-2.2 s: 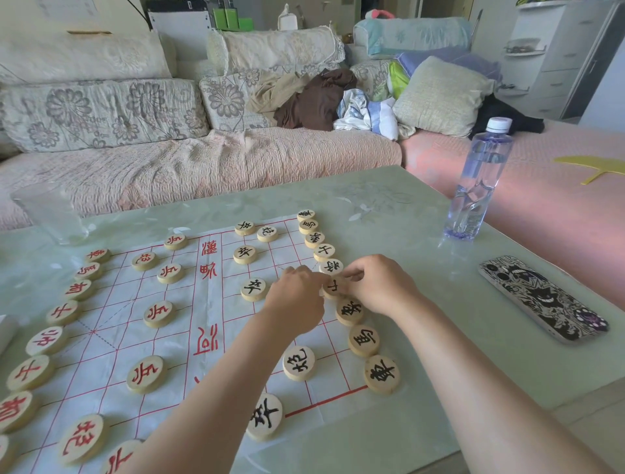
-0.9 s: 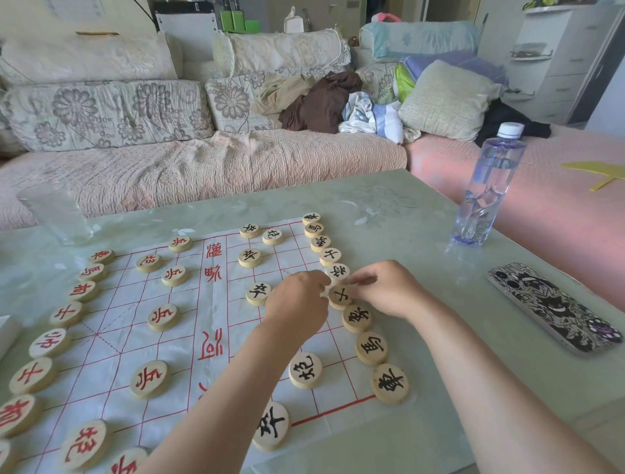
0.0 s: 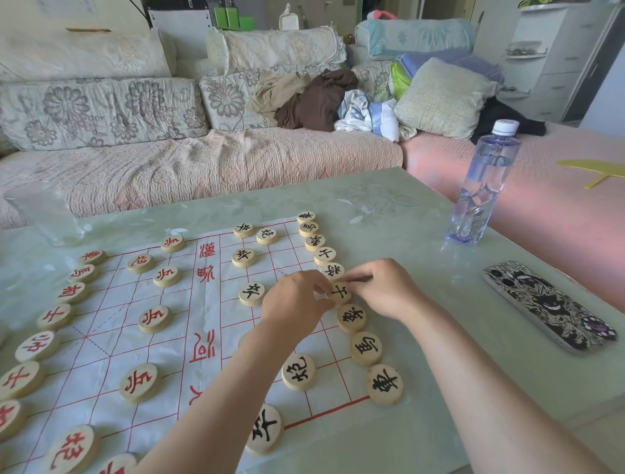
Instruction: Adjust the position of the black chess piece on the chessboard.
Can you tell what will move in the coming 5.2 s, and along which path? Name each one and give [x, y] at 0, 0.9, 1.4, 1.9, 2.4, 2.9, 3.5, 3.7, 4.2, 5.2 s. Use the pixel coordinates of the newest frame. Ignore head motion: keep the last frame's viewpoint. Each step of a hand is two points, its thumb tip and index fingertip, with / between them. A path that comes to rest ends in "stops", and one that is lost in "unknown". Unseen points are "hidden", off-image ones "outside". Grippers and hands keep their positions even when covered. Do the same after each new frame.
black advisor piece (士): [324, 255] [324, 255] [324, 255] [324, 255] [325, 254] [322, 255] [322, 254] [322, 254] [322, 254] [308, 256]
left hand: [333, 298]/[330, 289] [314, 272]/[323, 270] [312, 274]/[320, 264] [317, 277]/[321, 266] [304, 256]/[313, 253] [302, 259]/[310, 248] [307, 259]/[312, 245] [310, 258]/[314, 245] [312, 257]/[315, 245] [234, 300]/[241, 271]
right hand: [347, 283]/[339, 279] [344, 272]/[329, 259] [340, 270]/[330, 256] [335, 272]/[330, 258] [354, 250]/[329, 241] [339, 250]/[325, 239] [334, 250]/[325, 241] [332, 250]/[323, 239] [330, 250]/[320, 240] [244, 297]/[245, 268]

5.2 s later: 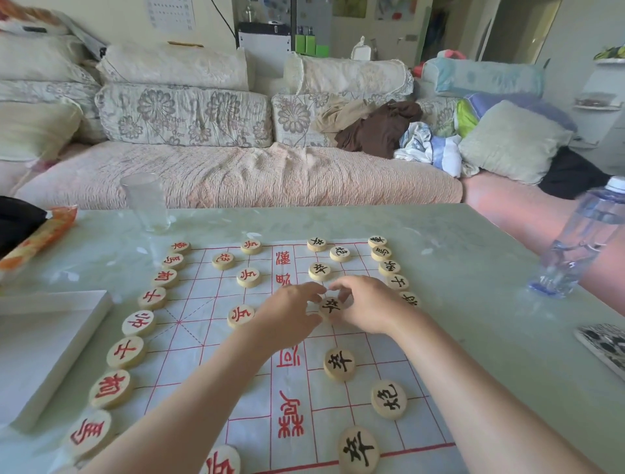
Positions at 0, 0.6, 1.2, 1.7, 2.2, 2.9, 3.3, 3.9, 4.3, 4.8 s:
left hand: [318, 313]/[325, 285] [314, 310]/[320, 289] [325, 314]/[326, 295] [300, 272]/[309, 258] [307, 278]/[311, 251] [316, 278]/[314, 260] [307, 272]/[313, 252] [304, 247]/[311, 238] [297, 247]/[303, 231] [309, 254]/[308, 239]
right hand: [328, 311]/[327, 283] [326, 313]/[321, 275] [321, 319]/[320, 281] [320, 271]/[332, 255] [315, 278]/[315, 255] [316, 276]/[313, 250] [321, 266]/[314, 242] [338, 239]/[322, 236] [315, 244]/[306, 230] [306, 248]/[307, 233]

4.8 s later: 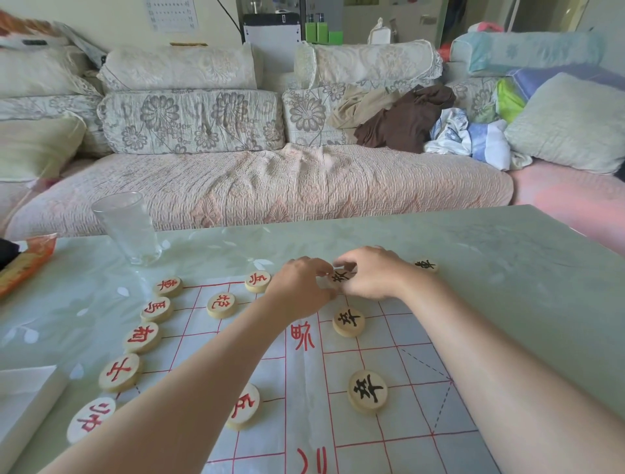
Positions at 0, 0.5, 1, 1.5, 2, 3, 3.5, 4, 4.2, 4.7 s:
black cannon piece (炮): [376, 288] [376, 288] [376, 288] [380, 291] [382, 293] [388, 290] [403, 291] stops
left hand: [334, 290]/[331, 268] [334, 282]/[333, 259] [338, 275]/[336, 251] [365, 288]/[376, 283] [356, 285]/[371, 274] [370, 297]/[371, 281] [390, 261]/[395, 251] [413, 265]/[417, 256] [421, 267]/[417, 255] [410, 264]/[416, 247]
right hand: [330, 284]/[331, 260] [338, 277]/[337, 261] [388, 268]/[358, 249] [375, 296]/[366, 271] [369, 297]/[366, 267] [370, 290]/[367, 280] [459, 262]/[438, 244] [438, 262]/[424, 252] [436, 265]/[424, 248] [449, 260]/[429, 248]

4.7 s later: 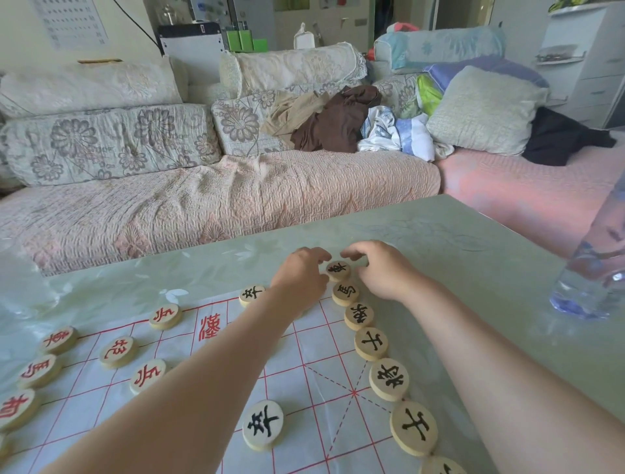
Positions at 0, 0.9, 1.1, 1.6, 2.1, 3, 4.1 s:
left hand: [323, 274]/[329, 255] [342, 292]/[337, 290] [339, 297]/[336, 287] [335, 297]/[338, 276] [341, 307]/[352, 303] [346, 316]/[349, 302] [366, 353]/[362, 327]
right hand: [360, 264]/[342, 254] [353, 286]/[346, 279] [353, 285]/[343, 277] [363, 281]/[349, 276] [381, 311]/[355, 303] [367, 320]/[353, 294] [383, 347]/[365, 321]

